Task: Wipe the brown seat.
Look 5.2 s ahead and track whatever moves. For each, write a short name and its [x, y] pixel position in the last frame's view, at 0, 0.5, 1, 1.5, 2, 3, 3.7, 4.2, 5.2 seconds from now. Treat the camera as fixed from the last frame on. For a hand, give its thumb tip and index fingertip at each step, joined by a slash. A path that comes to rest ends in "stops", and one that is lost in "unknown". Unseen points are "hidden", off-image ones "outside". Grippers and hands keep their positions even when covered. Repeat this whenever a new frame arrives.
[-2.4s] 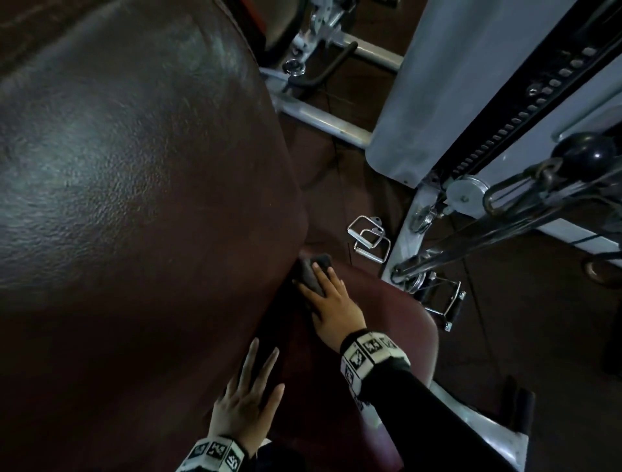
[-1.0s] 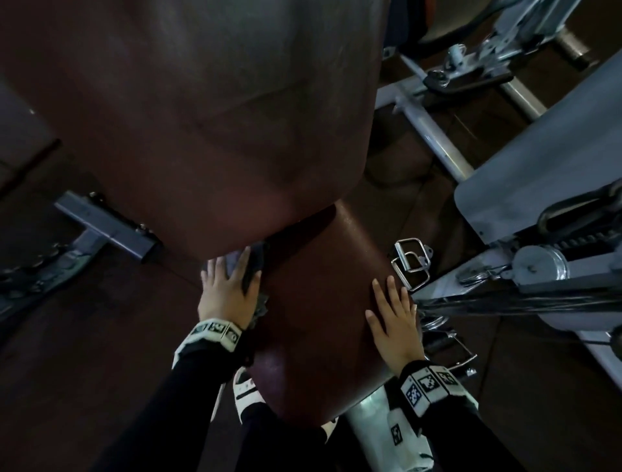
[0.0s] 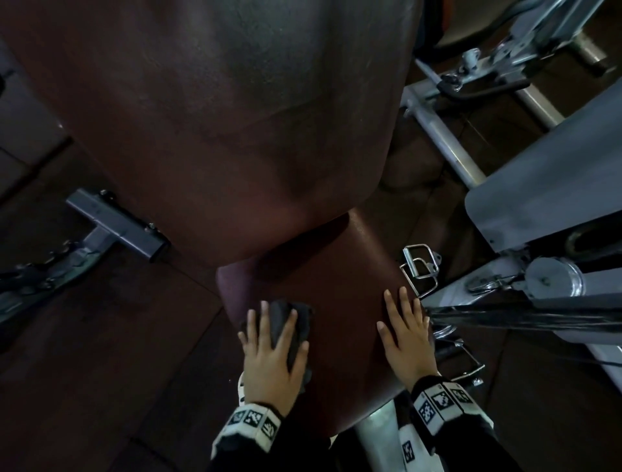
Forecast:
dark gray cleaning cloth: [288, 329] [235, 283] [263, 361] [260, 355] [319, 385] [357, 411] [422, 371] [402, 290] [366, 232]
left hand: [305, 345]/[295, 314] [249, 276]/[231, 262] [276, 359]/[246, 340] [274, 354]/[244, 334] [337, 400]/[323, 363] [293, 356]/[285, 309] [297, 357]/[285, 309] [297, 354]/[282, 301] [297, 354]/[284, 302]
right hand: [382, 325]/[389, 291] [378, 322]/[389, 290] [379, 322]/[387, 291] [379, 322]/[387, 291] [397, 362]/[406, 331] [333, 415]/[382, 404] [416, 371]/[444, 351] [406, 283]/[408, 267] [368, 231]/[369, 212]

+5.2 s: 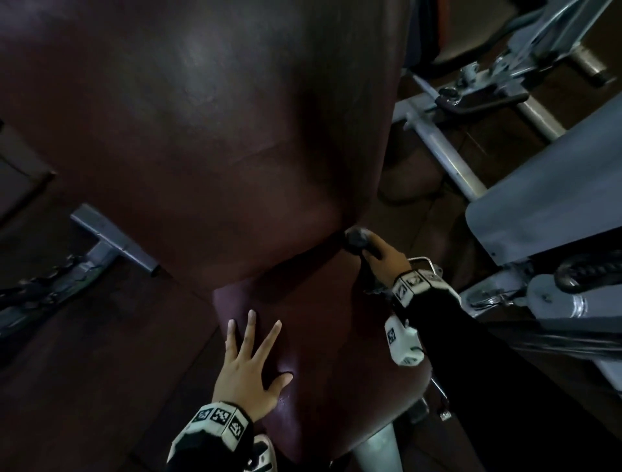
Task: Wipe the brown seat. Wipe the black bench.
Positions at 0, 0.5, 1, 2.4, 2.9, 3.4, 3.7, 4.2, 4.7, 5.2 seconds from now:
dark gray cleaning cloth: [363, 251] hidden hidden hidden outside outside outside outside outside outside

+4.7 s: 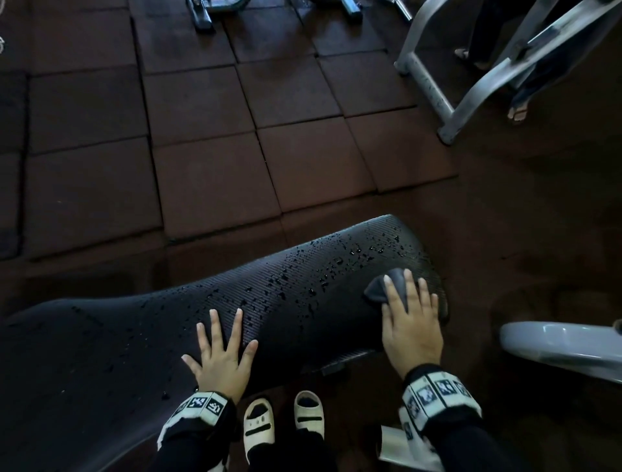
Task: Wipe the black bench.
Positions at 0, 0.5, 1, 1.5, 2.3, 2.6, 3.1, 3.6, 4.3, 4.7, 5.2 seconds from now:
dark gray cleaning cloth: [395, 290] [368, 317] [381, 219] [347, 280] [362, 269] [346, 230] [333, 273] [239, 263] [256, 258] [262, 305] [230, 298]
left hand: [255, 341]/[236, 312] [250, 344]/[226, 313] [249, 342]/[226, 313] [247, 339]/[227, 312] [246, 341]/[226, 312] [247, 341]/[226, 312] [207, 354]/[187, 329] [189, 369]/[164, 345] [185, 371]/[166, 346] [186, 371]/[166, 345] [181, 375]/[165, 346]
right hand: [386, 310]/[389, 286] [375, 343]/[364, 312] [379, 230]/[383, 211] [359, 303]/[340, 279] [371, 293]/[353, 269] [348, 245]/[336, 222] [344, 295]/[328, 271] [249, 276]/[229, 255] [265, 266]/[245, 247] [282, 324]/[260, 313] [242, 315]/[222, 300]

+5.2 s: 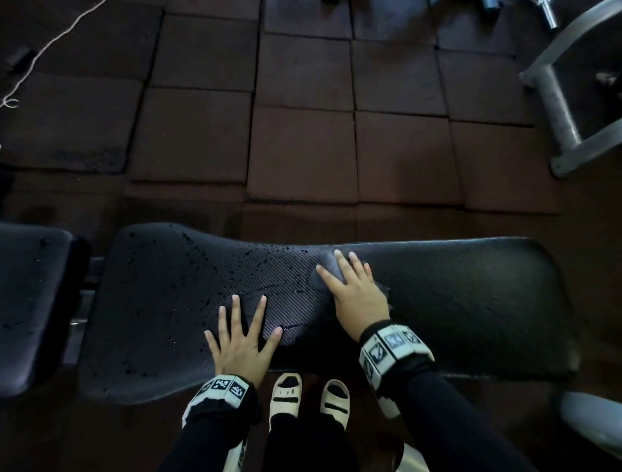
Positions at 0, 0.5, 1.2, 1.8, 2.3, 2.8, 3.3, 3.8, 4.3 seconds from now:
dark gray cleaning cloth: [332, 272] [421, 310] [352, 354] [303, 331] [460, 368] [324, 377] [307, 371] [306, 302] [282, 346]
left hand: [279, 331]/[262, 298] [265, 340]/[253, 303] [267, 337]/[256, 303] [266, 339]/[257, 304] [245, 352]/[248, 310] [213, 359]/[223, 321] [164, 365]/[171, 327] stops
right hand: [342, 293]/[323, 271] [415, 327]/[418, 301] [361, 382]/[345, 346] [306, 357]/[299, 322] [440, 366]/[474, 360] [312, 370]/[351, 374] [286, 368]/[322, 361] [286, 310]/[298, 283] [287, 375]/[274, 338]

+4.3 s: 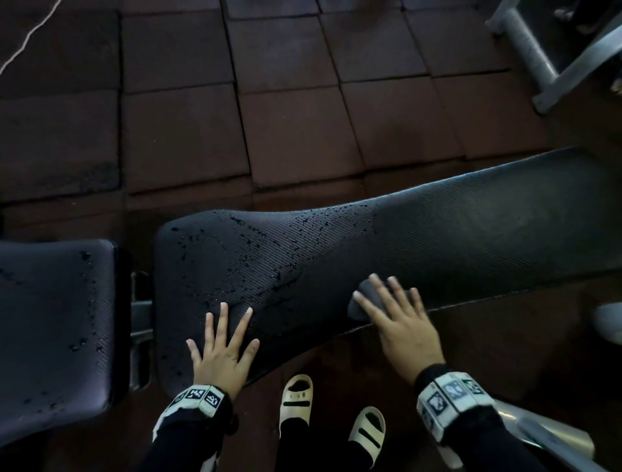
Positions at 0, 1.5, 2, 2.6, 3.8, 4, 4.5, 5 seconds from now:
dark gray cleaning cloth: [368, 300] [349, 289] [338, 205] [333, 240] [273, 252] [289, 274] [275, 278] [276, 349]
left hand: [256, 342]/[247, 310] [237, 326]/[213, 299] [239, 326]/[215, 300] [236, 327]/[216, 301] [237, 326]/[213, 300] [230, 328]/[208, 304] [198, 365]/[175, 340] [197, 371]/[169, 343]
right hand: [382, 325]/[358, 293] [361, 317]/[341, 285] [340, 218]/[334, 192] [348, 261]/[326, 239] [277, 266]/[251, 247] [295, 289]/[272, 270] [276, 290]/[260, 272] [294, 381]/[258, 373]

